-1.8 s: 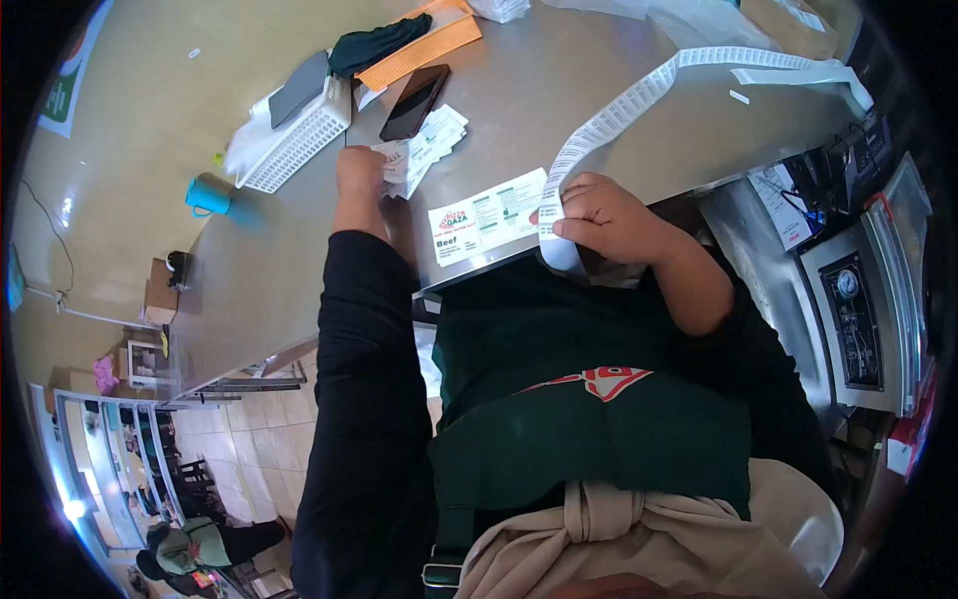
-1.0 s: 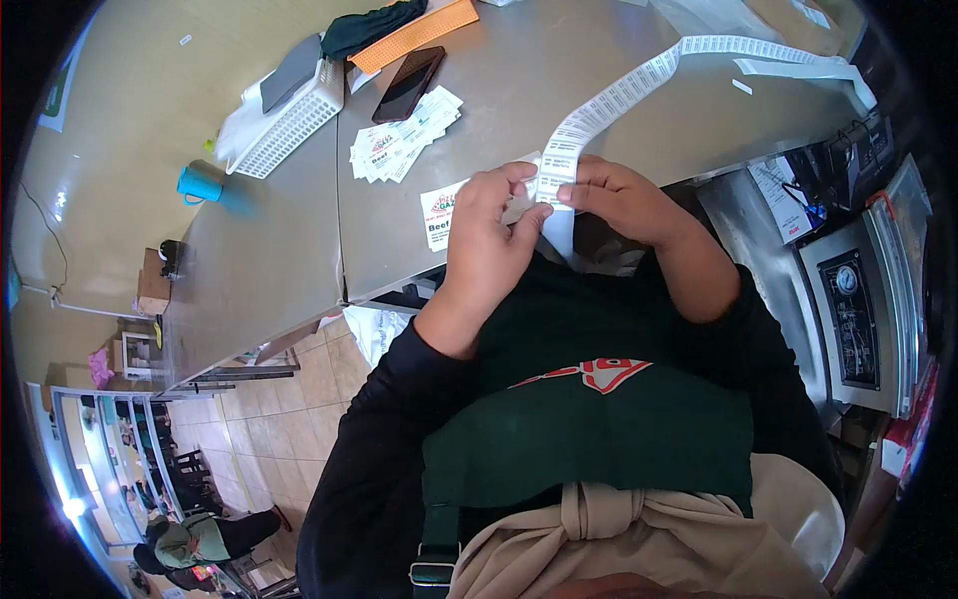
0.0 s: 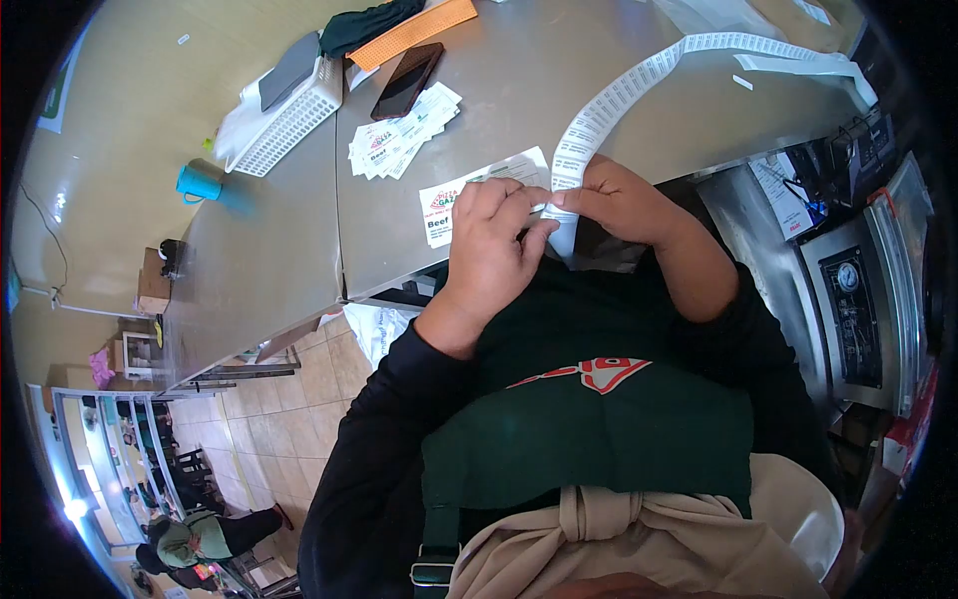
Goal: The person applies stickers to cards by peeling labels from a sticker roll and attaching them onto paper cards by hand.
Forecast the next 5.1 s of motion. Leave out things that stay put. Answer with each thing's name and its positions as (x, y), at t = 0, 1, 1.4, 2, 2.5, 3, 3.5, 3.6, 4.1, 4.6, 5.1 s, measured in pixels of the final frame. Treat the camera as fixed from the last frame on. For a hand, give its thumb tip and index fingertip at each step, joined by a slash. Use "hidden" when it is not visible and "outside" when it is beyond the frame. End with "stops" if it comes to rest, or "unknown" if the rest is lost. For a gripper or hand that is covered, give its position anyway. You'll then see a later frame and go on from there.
long white sticker strip: (606, 105) (601, 111) (605, 106) (637, 85) (639, 86) (631, 93) (628, 95) (628, 96) (624, 96) (612, 104) (612, 104)
white printed pizza card: (482, 192) (482, 192) (482, 192) (482, 192) (482, 192) (501, 192) (483, 188) (482, 187) (483, 174) (414, 129) (409, 127)
small white sticker: (539, 210) (476, 199) (483, 201) (461, 207) hidden hidden hidden hidden hidden hidden hidden
left hand: (547, 224)/(542, 202) (475, 206)/(470, 209) (495, 208)/(465, 214) (470, 215)/(439, 213) (471, 216)/(440, 215) (463, 213)/(435, 181) (458, 223)/(434, 192) (456, 216)/(436, 194) (440, 188)/(443, 198) (377, 146)/(381, 149) (376, 133)/(365, 149)

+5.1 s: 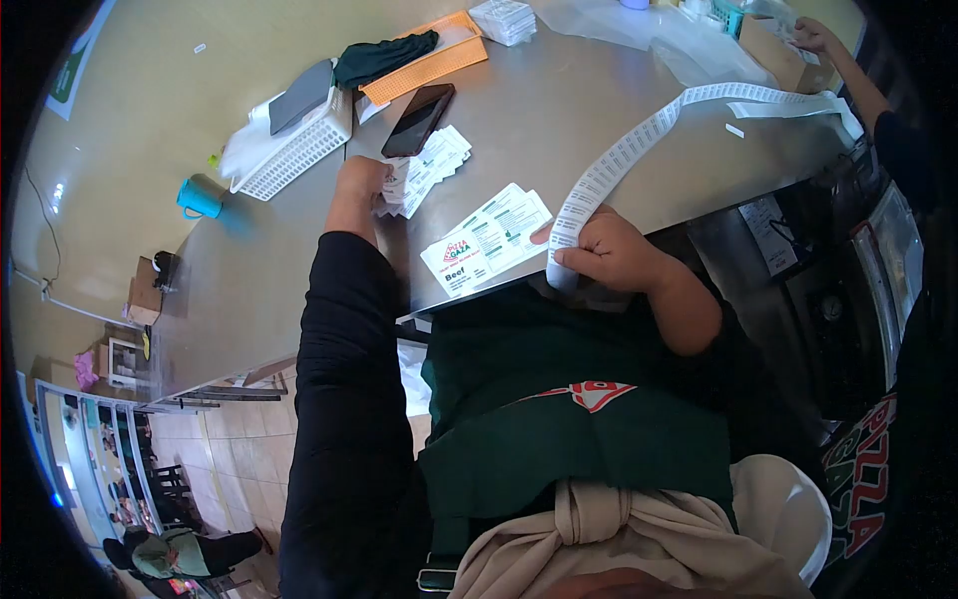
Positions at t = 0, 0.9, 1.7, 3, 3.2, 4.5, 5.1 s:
white printed pizza card: (482, 244) (482, 244) (482, 244) (457, 202) (429, 172) (419, 172) (419, 172)
small white sticker: hidden (565, 246) (489, 245) hidden hidden hidden hidden
small white sticker: hidden hidden hidden hidden hidden (555, 257) (482, 251)
left hand: (386, 169)/(373, 184) (558, 257)/(559, 240) (495, 254)/(483, 258) (417, 209)/(417, 211) (398, 182)/(387, 186) (551, 266)/(553, 248) (479, 252)/(474, 257)
right hand: (560, 256)/(550, 252) (576, 217)/(565, 232) (557, 249)/(559, 249) (559, 254)/(572, 259) (559, 254)/(571, 258) (564, 241)/(559, 250) (556, 253)/(578, 259)

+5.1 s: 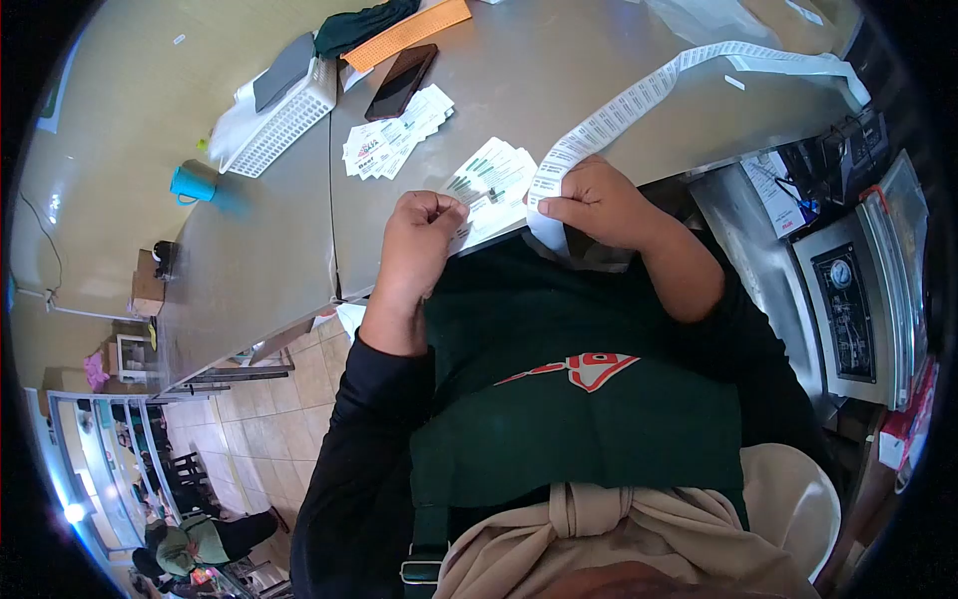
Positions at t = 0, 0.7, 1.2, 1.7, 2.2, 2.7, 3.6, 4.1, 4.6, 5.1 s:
long white sticker strip: (611, 117) (614, 117) (627, 127) (628, 125) (642, 119) (644, 119) (638, 116) (642, 119) (633, 122) (635, 123)
white printed pizza card: (479, 192) (479, 192) (470, 199) (450, 175) (404, 128) stops
small white sticker: hidden hidden hidden hidden hidden hidden (551, 204) (543, 223) (475, 203) hidden
left hand: (461, 209)/(458, 215) (487, 216)/(452, 220) (442, 221)/(414, 207) (390, 182)/(396, 186) (363, 134)/(359, 146) (400, 113)/(386, 114) (541, 216)/(540, 195) (530, 224)/(530, 214) (474, 208)/(464, 218) (496, 213)/(458, 215)
right hand: (543, 206)/(567, 213) (543, 211)/(573, 216) (546, 215)/(572, 219) (546, 217)/(569, 217) (547, 217)/(568, 218) (547, 206)/(550, 211) (558, 184)/(550, 196) (551, 194)/(552, 202) (548, 213)/(565, 216) (551, 215)/(567, 217)

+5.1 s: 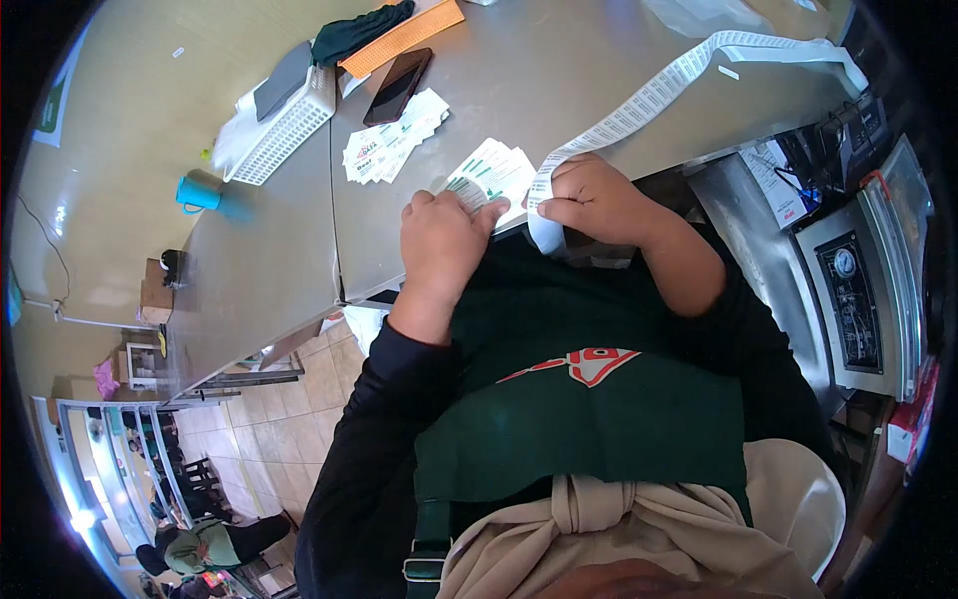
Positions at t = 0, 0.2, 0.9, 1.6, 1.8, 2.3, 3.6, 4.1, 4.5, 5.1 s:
white printed pizza card: (477, 190) (478, 193) (422, 143) (406, 133) (394, 135) stops
white printed pizza card: hidden hidden (475, 204) (475, 204) (475, 204) (475, 204) (475, 204) (475, 204) (470, 205) (452, 163)
small white sticker: hidden hidden hidden hidden hidden (538, 196) (474, 204) hidden hidden hidden
left hand: (492, 212)/(456, 216) (468, 216)/(424, 200) (374, 169)/(382, 171) (363, 130)/(341, 131) (485, 172)/(478, 151) (535, 215)/(532, 189) (480, 213)/(467, 214) (479, 215)/(429, 182) (453, 232)/(426, 194) (401, 173)/(411, 180)
right hand: (544, 212)/(562, 214) (545, 212)/(557, 213) (546, 215)/(559, 215) (545, 198)/(553, 206) (546, 190)/(537, 191) (553, 177)/(545, 192) (544, 215)/(568, 217) stops

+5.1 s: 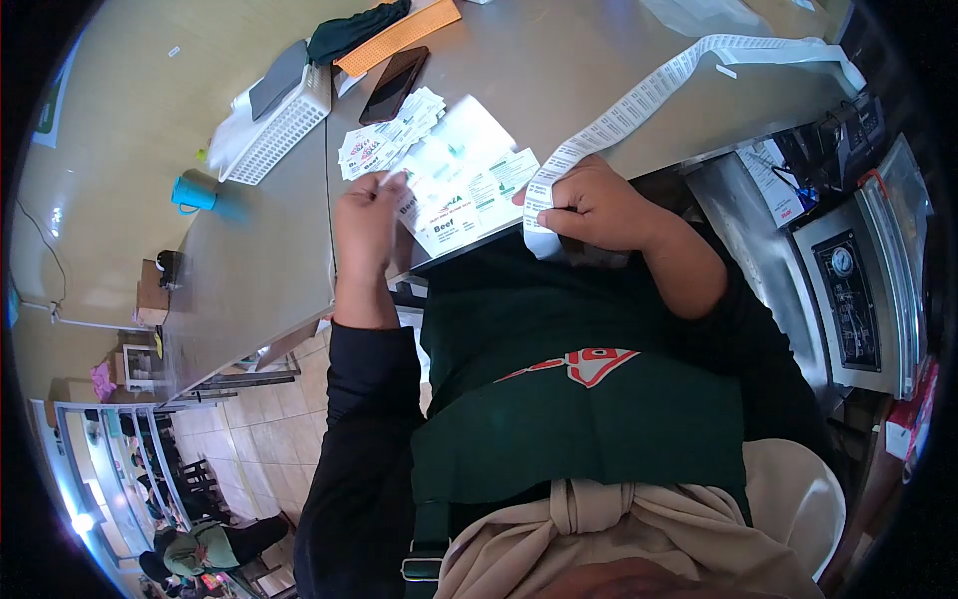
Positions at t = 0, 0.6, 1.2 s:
white printed pizza card: (449, 160) (408, 144) (396, 129)
left hand: (397, 172)/(408, 179) (371, 158)/(358, 171) (356, 127)/(355, 142)

